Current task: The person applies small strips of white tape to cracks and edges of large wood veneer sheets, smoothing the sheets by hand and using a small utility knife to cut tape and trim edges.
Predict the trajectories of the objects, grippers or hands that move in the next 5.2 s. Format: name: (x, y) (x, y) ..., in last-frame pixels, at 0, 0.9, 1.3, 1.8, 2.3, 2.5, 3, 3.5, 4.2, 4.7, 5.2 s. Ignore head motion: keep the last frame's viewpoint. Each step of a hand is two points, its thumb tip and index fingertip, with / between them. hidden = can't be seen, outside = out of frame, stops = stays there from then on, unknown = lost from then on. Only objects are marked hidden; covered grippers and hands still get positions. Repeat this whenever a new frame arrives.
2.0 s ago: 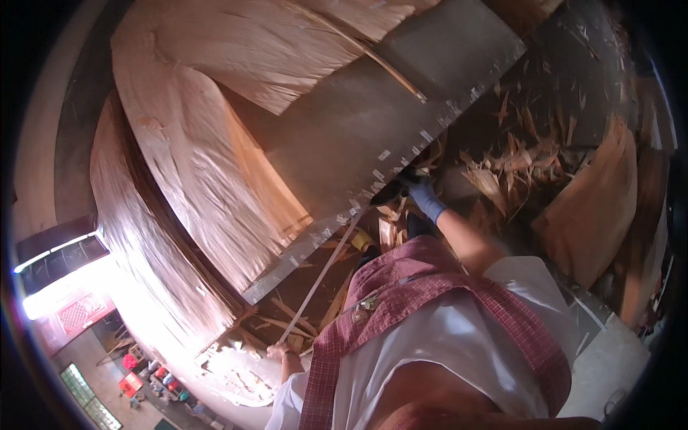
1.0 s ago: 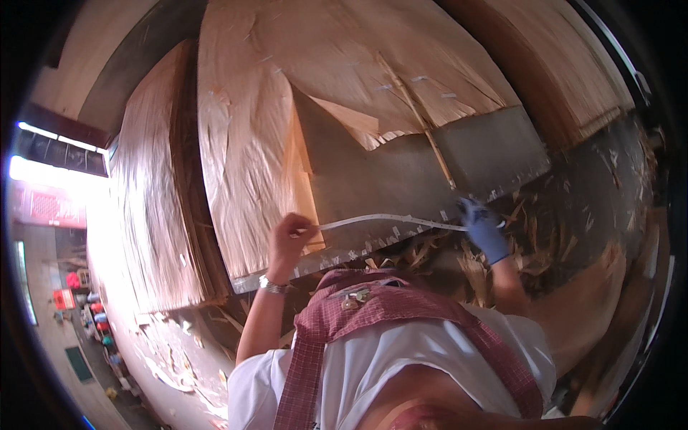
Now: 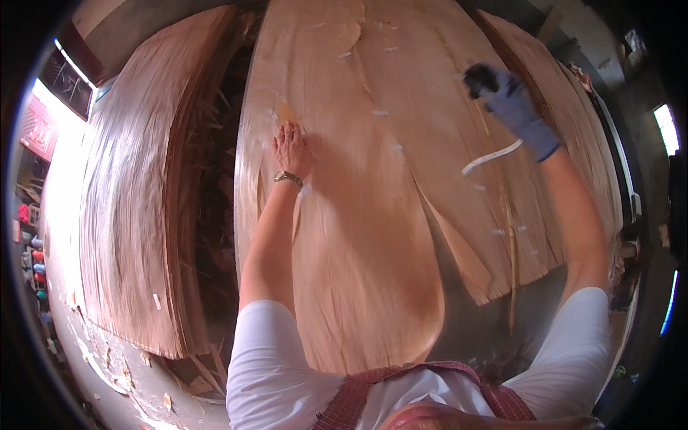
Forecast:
white perforated tape strip: (491, 157) (377, 134) (343, 130) (416, 137) (410, 155) (407, 257) (539, 340) (519, 344) (473, 302) (463, 301) (480, 318)
small utility knife: (475, 80) (301, 92) (317, 100) (318, 130) (336, 180) (369, 202) (452, 259) (516, 304) (459, 264) (453, 264) (450, 259)
large cracked veneer sheet: (387, 140) (387, 140) (387, 140) (387, 140) (387, 140) (387, 140) (395, 175) (407, 205) (411, 221) (417, 226) (420, 224)
left hand: (302, 140)/(293, 124) (293, 119)/(289, 112) (296, 123)/(300, 103) (288, 144)/(291, 126) (321, 169)/(318, 147) (310, 169)/(309, 148) (426, 234)/(440, 217) (426, 254)/(439, 236) (430, 299)/(428, 284) (436, 299)/(430, 281) (434, 299)/(437, 271)
right hand: (473, 81)/(472, 71) (292, 110)/(309, 101) (311, 113)/(320, 115) (310, 144)/(318, 151) (338, 184)/(342, 179) (452, 287)/(449, 276) (574, 366)/(581, 355) (517, 306)/(511, 306) (454, 273)/(449, 274) (445, 274)/(441, 274) (449, 268)/(454, 260)

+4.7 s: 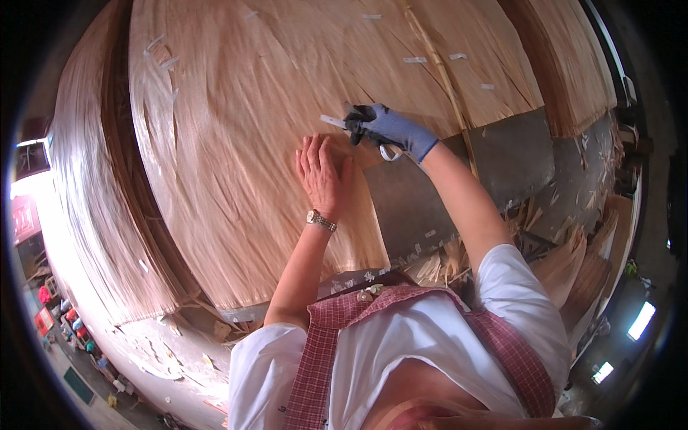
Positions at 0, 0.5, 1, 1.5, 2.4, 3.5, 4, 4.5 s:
white perforated tape strip: (389, 155) (417, 175) (446, 197) (424, 174) (373, 171) (229, 177) (467, 291) (394, 285)
small utility knife: (359, 111) (359, 107) (411, 157) (361, 111) (383, 165) (218, 118) (376, 185) (454, 224)
large cracked veneer sheet: (301, 81) (302, 76) (304, 82) (292, 24) stops
left hand: (348, 158)/(330, 137) (350, 160)/(339, 123) (358, 195)/(339, 168) (361, 198)/(344, 173) (355, 169)/(354, 145) (195, 152)/(185, 137) (320, 116)/(300, 88) (449, 154)/(446, 124)
right hand: (350, 125)/(349, 127) (360, 118)/(368, 107) (404, 160)/(405, 154) (361, 134)/(366, 124) (381, 172)/(388, 162) (207, 136)/(218, 137) (480, 272)/(482, 261) (448, 229)/(459, 217)

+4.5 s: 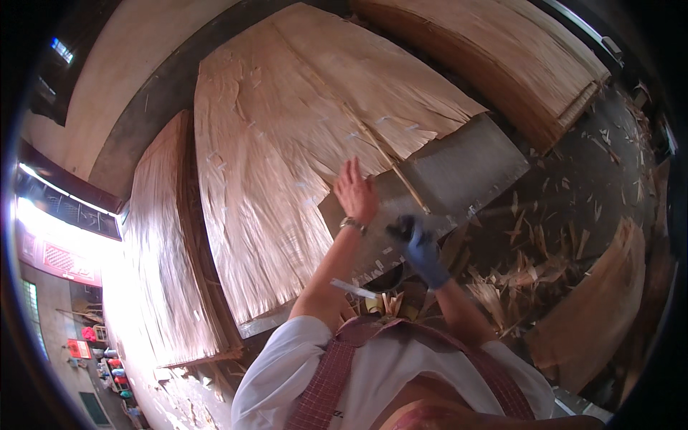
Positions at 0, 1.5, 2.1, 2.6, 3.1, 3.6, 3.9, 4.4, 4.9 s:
white perforated tape strip: (355, 289) (283, 342) hidden hidden hidden hidden (610, 209) (629, 215) (645, 254)
small utility knife: (398, 231) (306, 260) (438, 288) (548, 273) (585, 317) (587, 318) (608, 307) (576, 281) (529, 232)
veneer sheet with a dark knot: (593, 312) (593, 312) (593, 312) (593, 312) (593, 312) (608, 315) (615, 296) (582, 296) (602, 293)
left hand: (369, 179)/(353, 159) (280, 243)/(270, 234) (372, 224)/(361, 204) (506, 217)/(506, 200) (580, 208)/(580, 200) (605, 245)/(606, 243) (627, 248)/(616, 256) (636, 268)/(634, 275) unknown
right hand: (392, 236)/(400, 225) (300, 264)/(307, 258) (433, 289)/(431, 290) (544, 273)/(544, 274) (584, 310)/(588, 327) (588, 316)/(586, 318) (610, 302)/(606, 306) (579, 274)/(575, 281) (537, 234)/(532, 238)

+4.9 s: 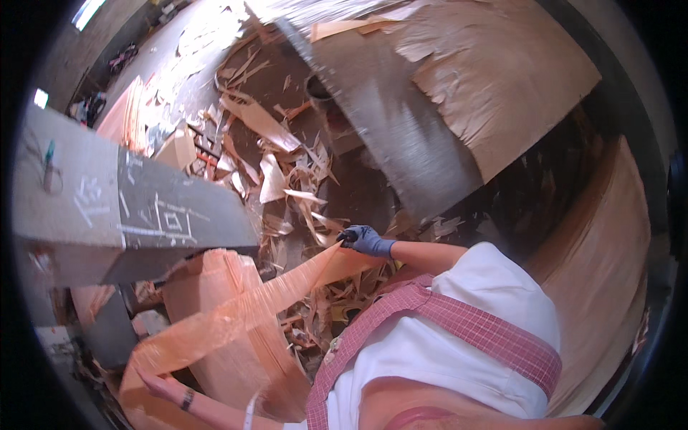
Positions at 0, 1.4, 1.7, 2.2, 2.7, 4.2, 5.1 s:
white perforated tape strip: (251, 410) (437, 148) (442, 160) (473, 171) (506, 185) (531, 209) (511, 238)
small utility knife: (346, 236) (505, 105) (508, 94) (517, 89) (512, 65) (551, 66) (489, 62)
veneer sheet with a dark knot: (237, 315) (445, 81) (439, 93) (446, 104) (463, 61) (485, 53) (480, 98)
left hand: (135, 367)/(135, 358) (477, 116)/(471, 114) (483, 119)/(476, 114) (470, 128)/(458, 121) (474, 109)/(458, 96) (450, 128)/(446, 127) (459, 151)/(459, 160)
right hand: (342, 246)/(339, 241) (505, 107)/(497, 95) (499, 95)/(496, 79) (516, 95)/(510, 84) (504, 51)/(504, 54) (545, 51)/(541, 50) (480, 59)/(476, 55)

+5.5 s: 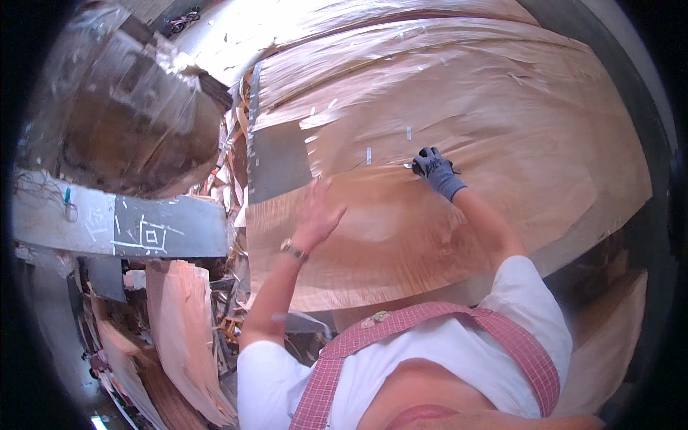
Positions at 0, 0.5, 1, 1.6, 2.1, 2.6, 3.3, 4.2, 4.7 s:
white perforated tape strip: (304, 317) (316, 248) (315, 221) (280, 219) (293, 208) (292, 203) (273, 213) (280, 266) (261, 215)
small utility knife: (428, 168) (424, 180) (419, 166) (395, 122) (408, 102) (411, 112) (341, 196) (353, 138) (354, 112)
veneer sheet with a dark knot: (414, 226) (426, 228) (428, 215) (412, 175) (409, 164) (407, 177) (409, 169) (409, 168) (396, 148)
large cracked veneer sheet: (451, 113) (442, 105) (430, 95) (389, 46) stops
left hand: (342, 208)/(329, 181) (351, 155)/(340, 134) (337, 131)/(325, 118) (305, 139)/(307, 155) (299, 173)/(292, 152) (222, 99)/(242, 96) (249, 61)/(266, 61) (293, 207)/(286, 180) (290, 147)/(287, 137)
right hand: (417, 168)/(418, 162) (411, 181)/(411, 173) (409, 169)/(406, 163) (383, 125)/(384, 122) (398, 99)/(401, 97) (399, 107)/(400, 99) (327, 210)/(323, 188) (342, 136)/(342, 132) (340, 107)/(341, 101)

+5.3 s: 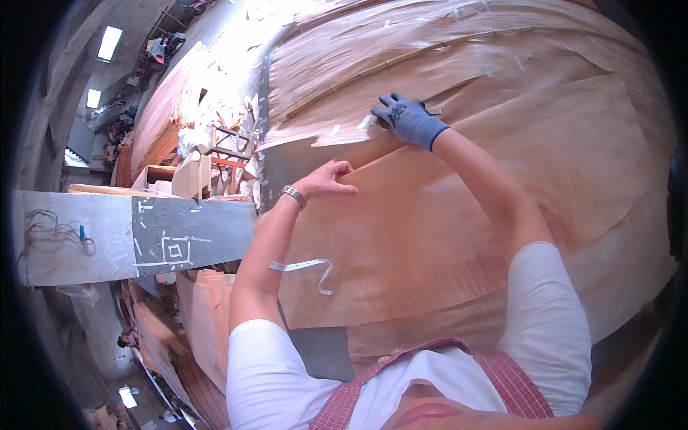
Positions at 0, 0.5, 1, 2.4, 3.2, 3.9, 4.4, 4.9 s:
white perforated tape strip: (310, 263) (277, 274) (299, 223) (303, 298) (289, 267) (279, 260) (282, 251) (242, 289)
small utility knife: (404, 115) (422, 150) (442, 108) (440, 185) (370, 213) (365, 200) (357, 216) (359, 230)
veneer sheet with a dark knot: (451, 215) (454, 217) (447, 171) (455, 179) (400, 191) (384, 193) stops
left hand: (355, 193)/(350, 178) (304, 208)/(293, 200) (298, 121)/(293, 115) (219, 212)/(254, 197) (184, 215)/(191, 193) (175, 209)/(182, 193) (181, 200)/(188, 186) (155, 215)/(171, 202)
right hand: (383, 122)/(379, 114) (403, 170)/(403, 154) (425, 100)/(418, 79) (424, 186)/(414, 171) (360, 212)/(350, 197) (358, 205)/(351, 192) (349, 218)/(344, 199) (347, 218)/(345, 199)

